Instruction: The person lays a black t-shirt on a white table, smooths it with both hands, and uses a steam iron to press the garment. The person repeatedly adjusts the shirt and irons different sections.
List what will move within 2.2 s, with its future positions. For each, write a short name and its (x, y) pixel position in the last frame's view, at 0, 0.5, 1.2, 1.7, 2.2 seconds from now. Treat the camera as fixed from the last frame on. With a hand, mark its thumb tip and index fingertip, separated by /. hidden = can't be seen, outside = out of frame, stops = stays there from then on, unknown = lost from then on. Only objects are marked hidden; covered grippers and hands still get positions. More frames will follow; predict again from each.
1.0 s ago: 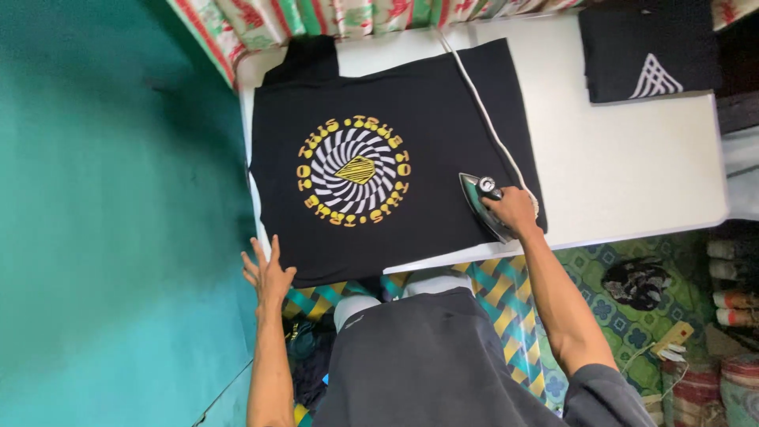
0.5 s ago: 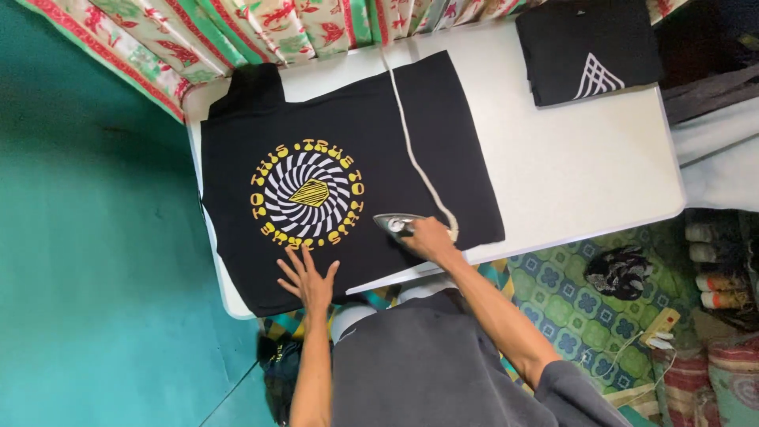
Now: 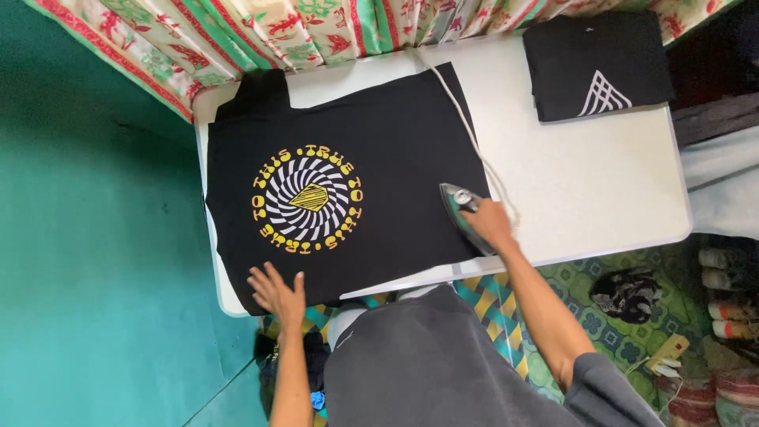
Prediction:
green and silver steam iron: (467, 216) (480, 206) (479, 195) (330, 259) (314, 274)
left hand: (301, 274)/(266, 261) (289, 291)/(254, 282) (290, 283)/(263, 269) (255, 298)/(227, 279) (277, 308)/(248, 268)
right hand: (460, 215)/(472, 213) (476, 199)/(489, 203) (474, 184)/(489, 188) (329, 265)/(341, 255) (315, 285)/(330, 274)

